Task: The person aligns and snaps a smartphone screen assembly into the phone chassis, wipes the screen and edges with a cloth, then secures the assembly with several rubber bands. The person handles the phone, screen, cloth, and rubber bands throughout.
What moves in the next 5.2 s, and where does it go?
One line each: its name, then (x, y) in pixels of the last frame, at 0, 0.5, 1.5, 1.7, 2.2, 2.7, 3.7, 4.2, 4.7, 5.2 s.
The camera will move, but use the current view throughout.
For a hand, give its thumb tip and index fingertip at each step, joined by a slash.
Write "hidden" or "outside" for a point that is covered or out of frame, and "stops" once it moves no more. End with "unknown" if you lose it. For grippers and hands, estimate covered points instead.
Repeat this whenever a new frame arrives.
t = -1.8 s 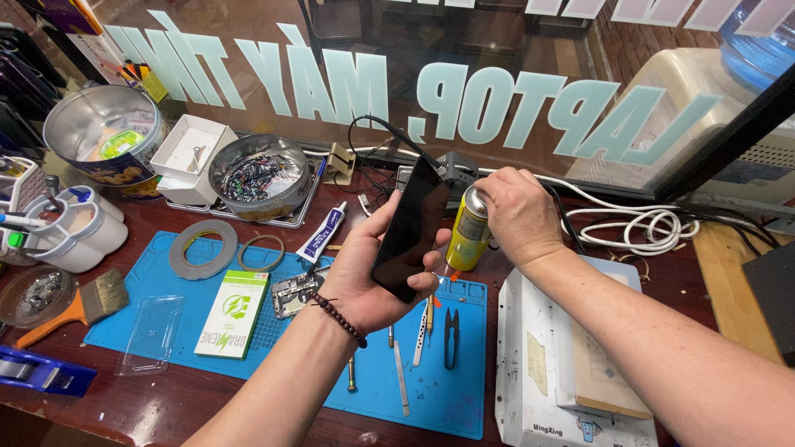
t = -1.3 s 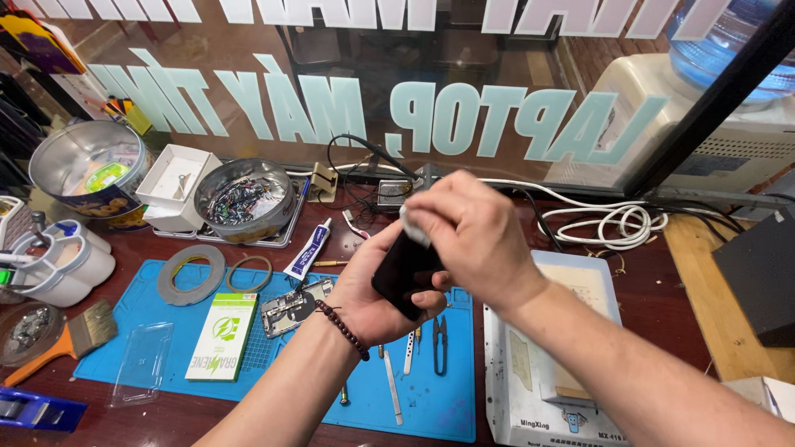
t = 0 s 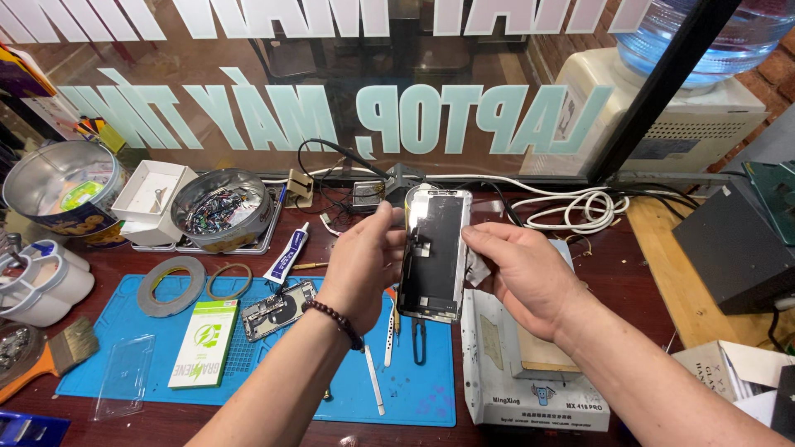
black smartphone screen assembly: (435, 253) (408, 273) (376, 312) (345, 296) (293, 304) (244, 273) (101, 266) outside outside outside
small white wiping cloth: (477, 267) (443, 282) (405, 314) (393, 305) (396, 321) (368, 319) (276, 313) hidden hidden hidden
left hand: (389, 204)/(414, 212) (367, 224)/(376, 233) (346, 252)/(347, 259) (303, 250)/(306, 255) (240, 273)/(246, 270) (210, 227)/(220, 227) (30, 229)/(84, 238) outside outside outside
right hand: (470, 229)/(452, 240) (434, 249)/(419, 262) (398, 285)/(387, 296) (403, 288)/(394, 280) (401, 311)/(409, 292) (246, 255)/(245, 258) (111, 249)/(113, 252) outside outside outside

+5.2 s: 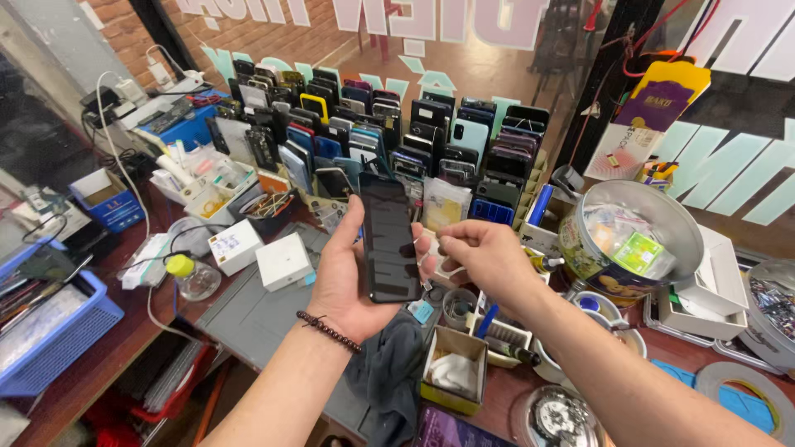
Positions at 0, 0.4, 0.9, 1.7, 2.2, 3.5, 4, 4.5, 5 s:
black smartphone screen assembly: (389, 238) (292, 171) (145, 155) (152, 174) (170, 192) (184, 169) (240, 180) (279, 191) (286, 177)
yellow rubber band: hidden hidden hidden (242, 197) (246, 196) (217, 136) (245, 133) (279, 141) (275, 148)
left hand: (348, 198)/(406, 218) (264, 139)/(307, 153) (117, 134)/(152, 134) (152, 164)/(163, 160) (161, 173)/(175, 171) (183, 149)/(195, 149) (233, 148)/(240, 132) (272, 143)/(279, 138) (268, 136)/(276, 132)
right hand: (443, 238)/(436, 240) (342, 208)/(340, 212) (248, 213)/(248, 213) (242, 189)/(246, 197) (247, 198)/(249, 200) (223, 137)/(224, 137) (247, 137)/(249, 135) (279, 147)/(289, 149) (269, 171)/(279, 172)

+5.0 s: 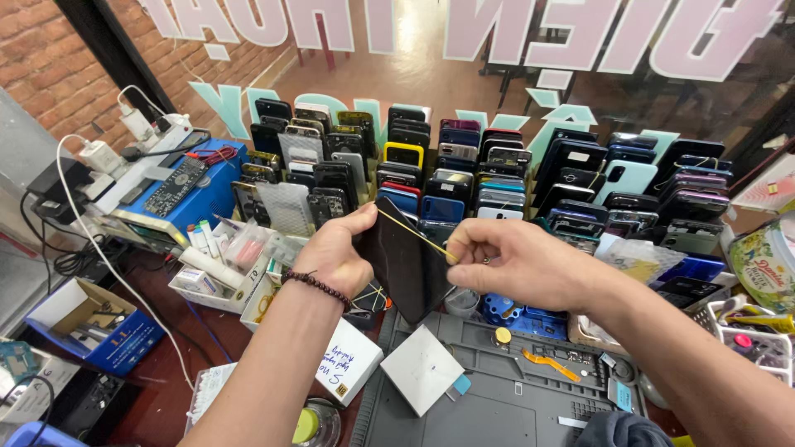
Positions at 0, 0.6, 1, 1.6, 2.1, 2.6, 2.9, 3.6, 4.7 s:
black smartphone screen assembly: (405, 261) (408, 248) (418, 252) (428, 210) (435, 233) (424, 233) (418, 232) (434, 251) (434, 226)
yellow rubber band: (414, 232) (417, 230) (421, 234) (430, 192) (432, 220) (423, 223) (421, 224) (430, 231) (431, 243)
left hand: (371, 209)/(378, 201) (365, 201)/(371, 200) (373, 208)/(383, 211) (368, 180)/(368, 172) (368, 221)/(382, 215) (364, 221)/(375, 214) (365, 223)/(369, 216) (366, 235)/(381, 222) (350, 244)/(343, 182)
right hand: (455, 277)/(460, 273) (453, 263)/(472, 270) (463, 264)/(471, 273) (487, 206)/(487, 209) (495, 213)/(492, 209) (487, 216)/(487, 212) (481, 219)/(481, 214) (490, 232)/(484, 225) (493, 233)/(482, 225)

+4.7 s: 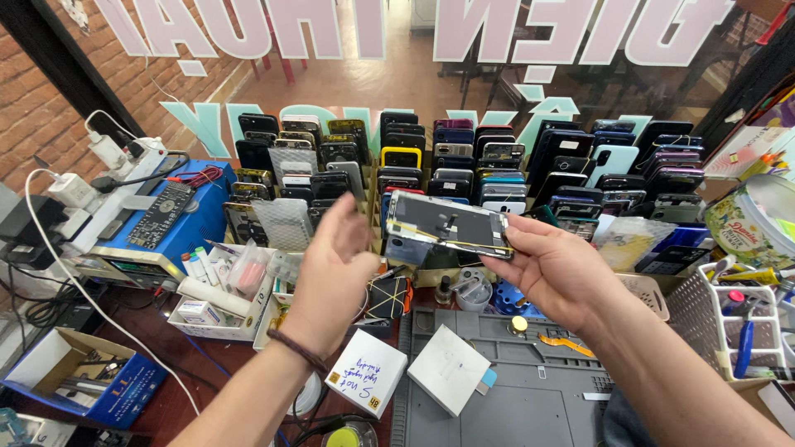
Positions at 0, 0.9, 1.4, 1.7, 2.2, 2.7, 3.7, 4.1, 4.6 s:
black smartphone screen assembly: (448, 225) (431, 249) (426, 247) (430, 244) (433, 244) (434, 251) (432, 249) (436, 249) (424, 264)
yellow rubber band: (447, 242) (430, 268) (417, 263) (419, 263) (421, 263) (429, 262) (423, 257) (429, 257) (414, 278)
left hand: (376, 251)/(360, 190) (371, 243)/(380, 231) (385, 238)/(394, 226) (395, 236)/(400, 222) (397, 234)/(399, 211) (405, 243)/(409, 225) (418, 247)/(411, 217) (404, 230)/(397, 209) (379, 234)/(389, 231)
right hand: (508, 225)/(495, 219) (479, 245)/(478, 226) (448, 281)/(451, 274) (445, 282)/(455, 281) (456, 275)/(464, 277) (456, 273)/(468, 269) (462, 276)/(464, 271) (478, 239)/(481, 223) (464, 272)/(445, 256)

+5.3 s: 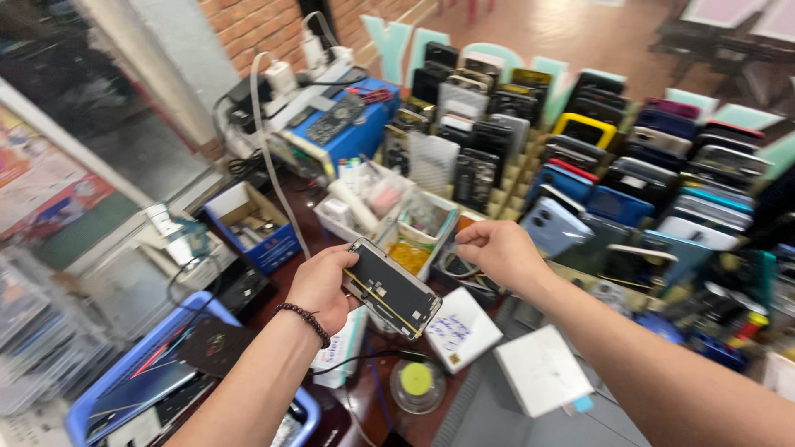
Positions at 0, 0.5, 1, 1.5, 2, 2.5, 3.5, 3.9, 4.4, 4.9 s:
black smartphone screen assembly: (389, 289) (366, 273) (374, 267) (383, 271) (402, 266) (483, 275) (520, 282) (516, 267) (511, 264) (520, 264)
yellow rubber band: (380, 302) (357, 287) (362, 281) (373, 286) (392, 281) (468, 286) (502, 292) (498, 283) (498, 278) (506, 279)
yellow rubber band: hidden hidden hidden (409, 253) (401, 221) (455, 205) (544, 252) (530, 245) (521, 243) (529, 242)
left hand: (353, 256)/(362, 244) (324, 245)/(328, 236) (329, 237)/(337, 228) (339, 231)/(349, 237) (366, 224)/(376, 227) (449, 218)/(449, 209) (489, 219)/(497, 213) (467, 211)/(476, 206) (463, 210)/(470, 204) (470, 209)/(476, 204)
right hand: (459, 252)/(460, 245) (426, 266)/(426, 269) (416, 255)/(419, 252) (412, 257)/(413, 253) (403, 209)/(405, 215) (465, 207)/(467, 211) (590, 310)/(582, 302) (575, 295)/(595, 307) (575, 289)/(600, 303) (590, 285)/(592, 297)

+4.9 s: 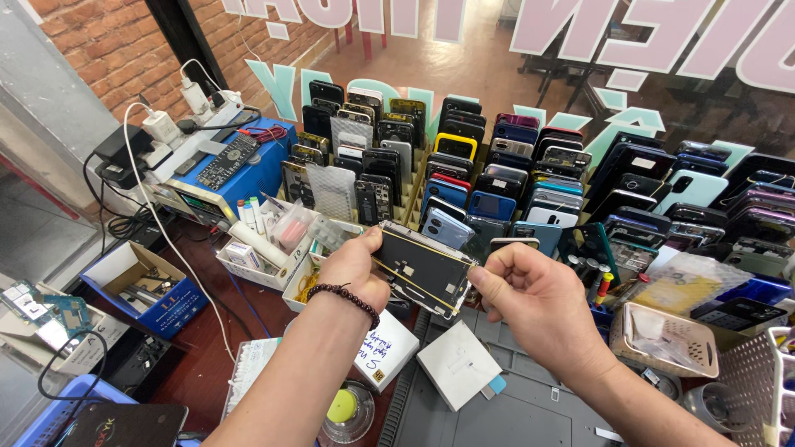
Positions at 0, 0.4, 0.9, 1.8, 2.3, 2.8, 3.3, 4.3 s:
black smartphone screen assembly: (424, 269) (429, 266) (450, 259) (469, 231) (462, 254) (453, 246) stops
yellow rubber band: (414, 286) (419, 281) (444, 273) (467, 234) (449, 267) (441, 250) (431, 245) (433, 247)
yellow rubber band: (427, 248) (432, 247) (454, 242) (467, 246) (475, 249) (471, 239) (465, 241) (466, 244)
left hand: (375, 228)/(380, 222) (379, 228)/(385, 223) (394, 215)/(414, 219) (369, 202)/(407, 224) (407, 213)/(422, 202) (413, 212)/(424, 199) (418, 203)/(423, 203) (417, 236)/(423, 248)
right hand: (476, 276)/(481, 286) (483, 273)/(483, 276) (509, 263)/(496, 251) (529, 256)/(534, 241) (503, 254)/(500, 226) (481, 250)/(470, 236) (469, 255)/(466, 247) (480, 241)/(473, 241)

